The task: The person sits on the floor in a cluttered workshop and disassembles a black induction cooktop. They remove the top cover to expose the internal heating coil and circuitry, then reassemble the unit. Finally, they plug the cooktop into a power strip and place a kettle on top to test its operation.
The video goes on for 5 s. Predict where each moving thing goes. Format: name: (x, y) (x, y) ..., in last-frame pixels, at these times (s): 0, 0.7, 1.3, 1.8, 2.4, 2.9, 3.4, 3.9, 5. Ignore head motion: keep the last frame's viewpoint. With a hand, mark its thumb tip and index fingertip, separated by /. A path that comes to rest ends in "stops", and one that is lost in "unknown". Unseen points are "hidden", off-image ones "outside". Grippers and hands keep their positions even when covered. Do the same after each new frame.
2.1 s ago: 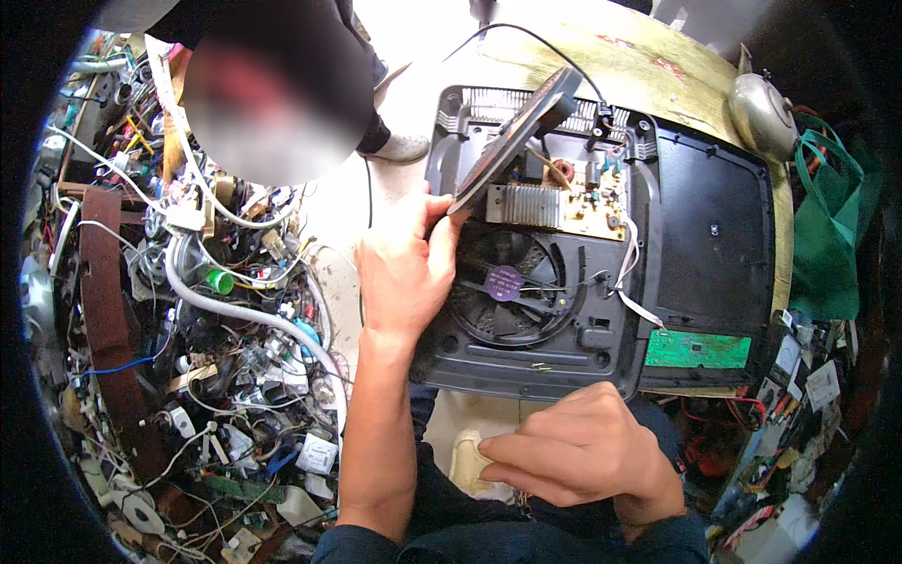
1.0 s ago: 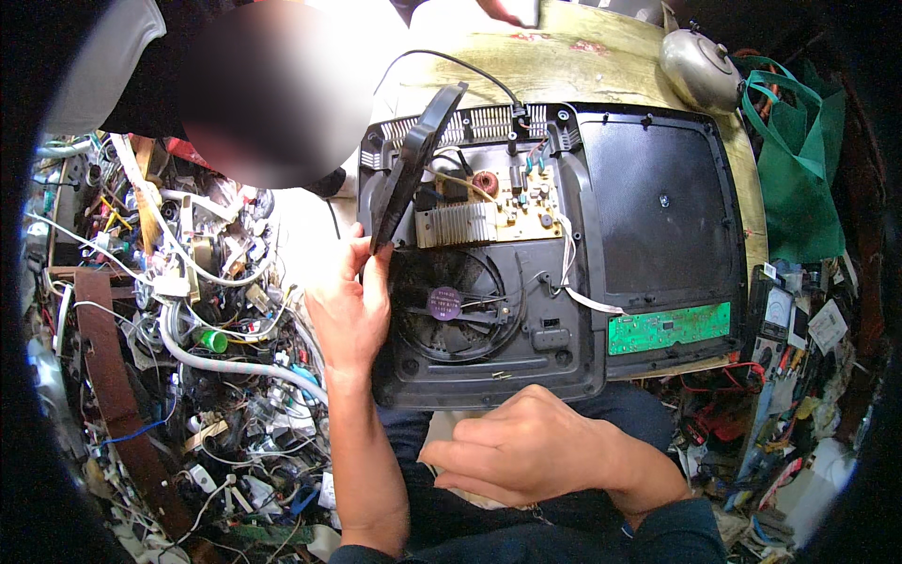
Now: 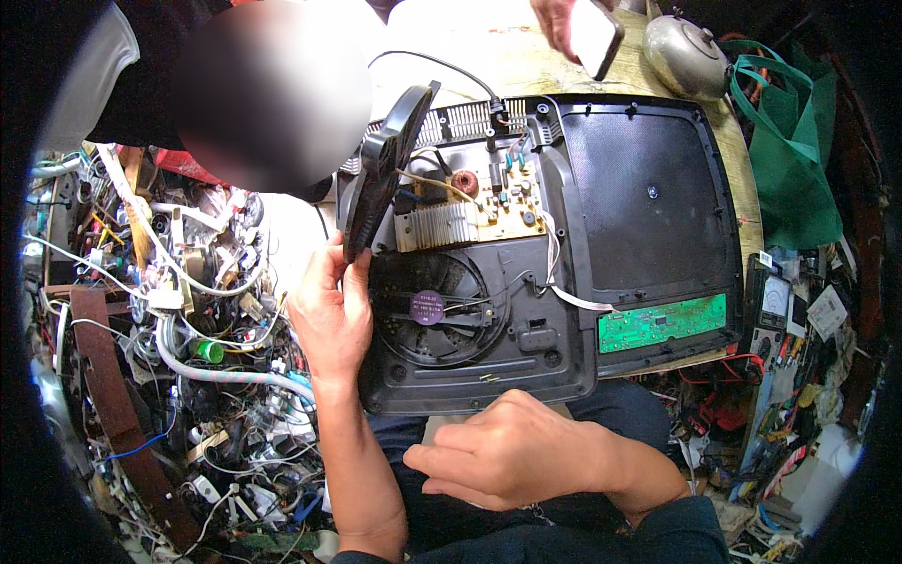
round copper heating coil: (386, 169) (387, 169) (391, 169) (399, 167) (411, 166) (411, 167) (407, 169) (397, 168) (398, 167)
right hand: (435, 491)/(447, 465) (436, 490)/(423, 460) (440, 491)/(422, 461) (439, 487)/(425, 453) (496, 287)/(514, 259) (479, 283)/(503, 245) (468, 297)/(501, 260) (418, 432)/(441, 406) (426, 468)/(444, 439)

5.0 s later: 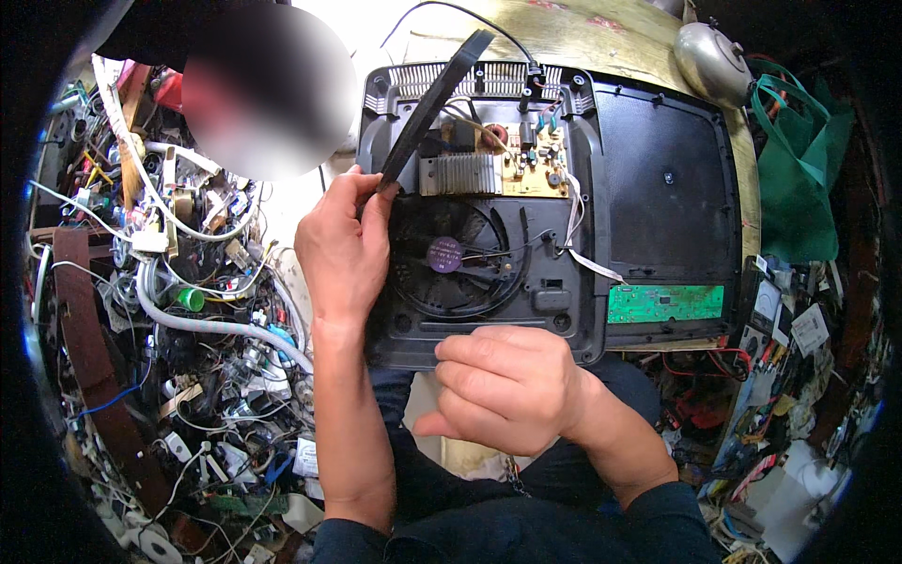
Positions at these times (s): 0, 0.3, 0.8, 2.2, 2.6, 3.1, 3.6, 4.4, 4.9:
right hand: (433, 427)/(458, 395) (433, 439)/(464, 404) (440, 441)/(470, 407) (463, 387)/(492, 371) (454, 451)/(477, 426) (451, 451)/(472, 422) (450, 443)/(461, 413) (447, 447)/(468, 417) (443, 454)/(451, 422)

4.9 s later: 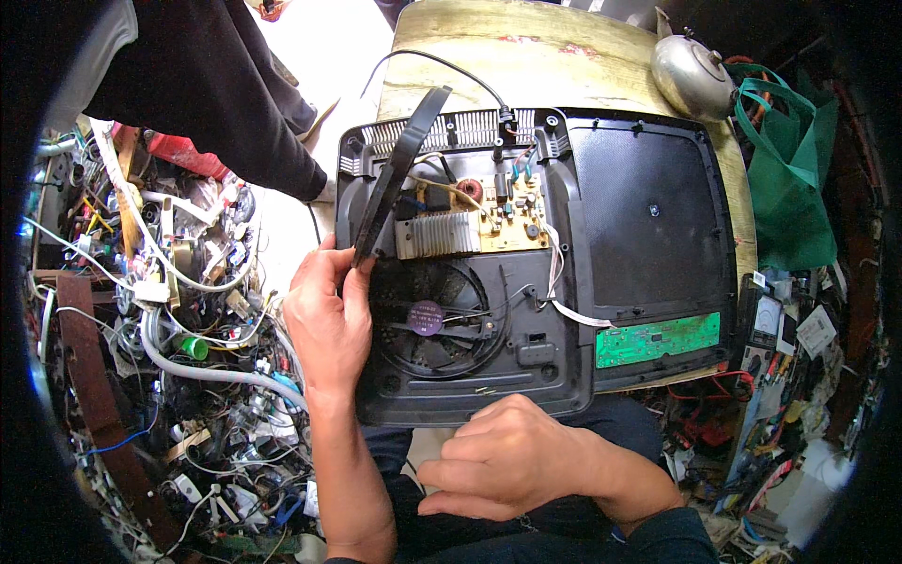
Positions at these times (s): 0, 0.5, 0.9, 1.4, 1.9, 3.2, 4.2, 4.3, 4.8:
round copper heating coil: (399, 173) (397, 174) (400, 178) (372, 215) (292, 291) (278, 333) (279, 344) (278, 346) (276, 351)
left hand: (361, 267)/(349, 265) (359, 265)/(350, 265) (358, 267)/(352, 260) (372, 261)/(357, 253) (376, 256)/(359, 252) (374, 252)/(356, 252) (382, 254)/(363, 250) (383, 254)/(363, 250) (377, 256)/(356, 249)
right hand: (431, 506)/(438, 477) (431, 509)/(434, 478) (477, 464)/(484, 433) (565, 254)/(567, 218) (567, 237)/(568, 210) (580, 214)/(578, 195) (559, 212)/(559, 200) (559, 213)/(550, 200) (585, 202)/(568, 188)

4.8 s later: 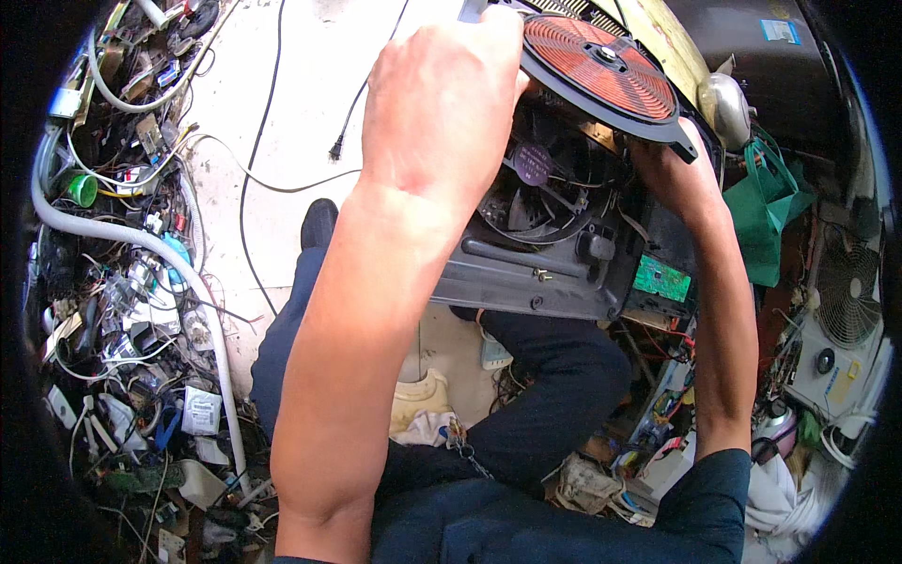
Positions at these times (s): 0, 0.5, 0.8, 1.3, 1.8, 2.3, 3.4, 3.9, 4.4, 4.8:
round copper heating coil: (600, 68) (586, 76) (589, 79) (590, 79) (593, 90) (597, 97) (601, 97) (607, 107) stops
left hand: (518, 71)/(505, 47) (495, 50)/(495, 47) (494, 49)/(492, 46) (509, 78)/(497, 51) (491, 96)/(501, 61) (485, 109)/(494, 48) (473, 75)/(477, 45) (663, 540)/(696, 536) (507, 381)/(532, 332) (396, 129)/(387, 106)
right hand: (640, 143)/(633, 124) (662, 144)/(662, 132) (657, 150)/(654, 127) (657, 154)/(643, 135) (623, 174)/(616, 153) (615, 185)/(631, 147) (633, 193)/(639, 177) (684, 298)/(675, 292) (643, 224)/(654, 204) (605, 190)/(619, 171)

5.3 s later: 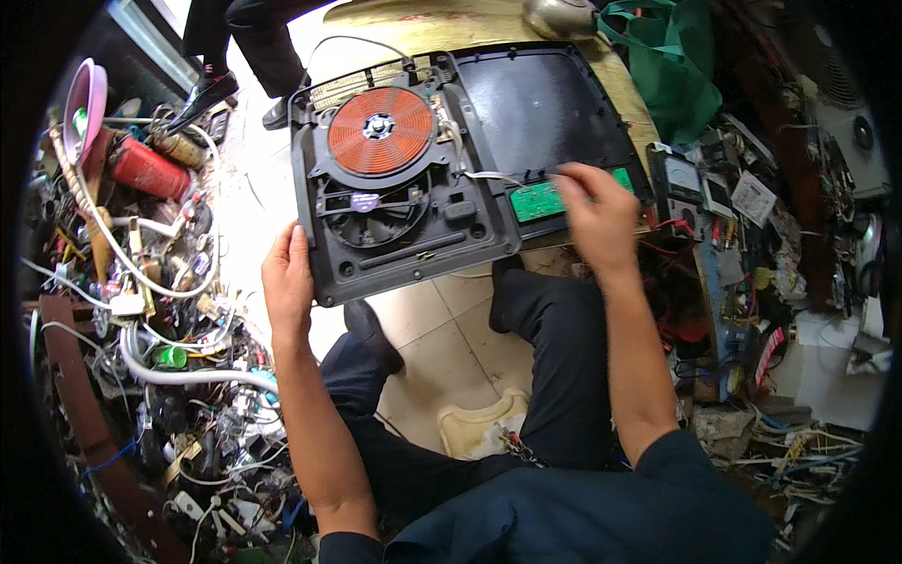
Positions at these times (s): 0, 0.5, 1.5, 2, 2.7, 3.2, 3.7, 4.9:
black glass cooktop top cover: (547, 130) (547, 129) (519, 60) (418, 142) (409, 141) (392, 161) (385, 168) (420, 151)
black cooktop base with fan and circuit board: (397, 180) (397, 180) (397, 180) (397, 180) (396, 167) (391, 175) (391, 183) (424, 166)
left hand: (297, 229)/(310, 222) (355, 473)/(347, 454) (302, 197)/(293, 178) (341, 171)/(351, 148) (323, 192)/(316, 185) (309, 219)/(313, 206) (294, 222)/(304, 220) (308, 182)/(332, 193)
right hand: (562, 180)/(568, 171) (635, 202)/(624, 206) (570, 158)/(603, 132) (424, 263)/(434, 234) (503, 119)/(492, 127) (474, 141)/(473, 138) (475, 144)/(474, 167) (504, 128)/(501, 151)

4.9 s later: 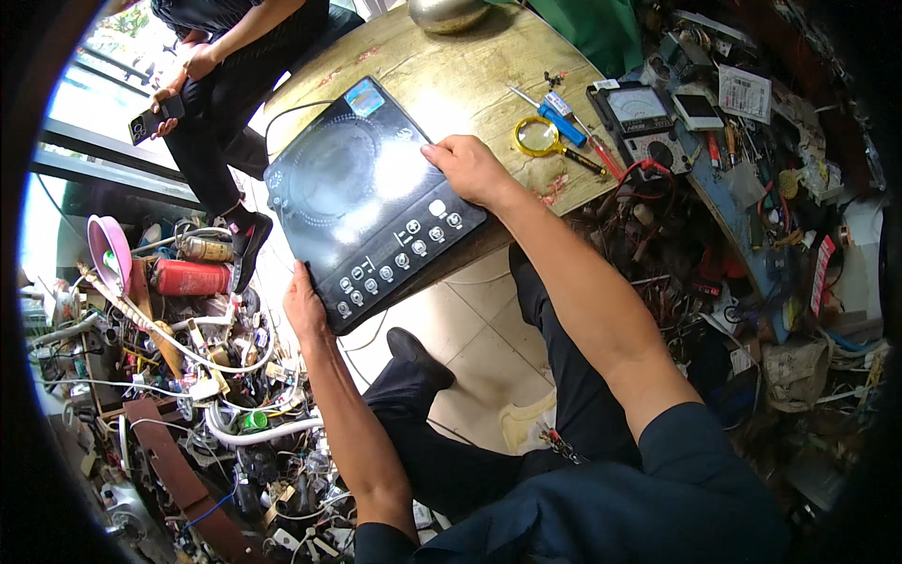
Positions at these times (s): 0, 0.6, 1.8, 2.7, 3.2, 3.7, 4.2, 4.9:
black glass cooktop top cover: (366, 202) (374, 195) (373, 192) (332, 189) stops
black power cord with plug: (286, 113) (286, 113) (286, 113) (286, 113) (380, 294) (377, 331) (307, 421) (216, 437)
white power strip: (206, 389) (206, 389) (206, 389) (206, 389) (206, 389) (204, 391) (195, 402) (205, 474)
left hand: (292, 263)/(318, 261) (302, 253)/(324, 252) (315, 231)/(337, 246) (224, 435)/(219, 393) (262, 391)/(264, 395) (217, 375)/(211, 400) (207, 415)/(200, 402) (224, 492)/(206, 470)
right hand: (421, 150)/(437, 168) (539, 72)/(550, 66) (304, 138)/(323, 128) (418, 344)/(416, 332) (384, 300)/(394, 286) (390, 326)/(389, 321) (352, 412)/(346, 402) (202, 464)/(192, 454)

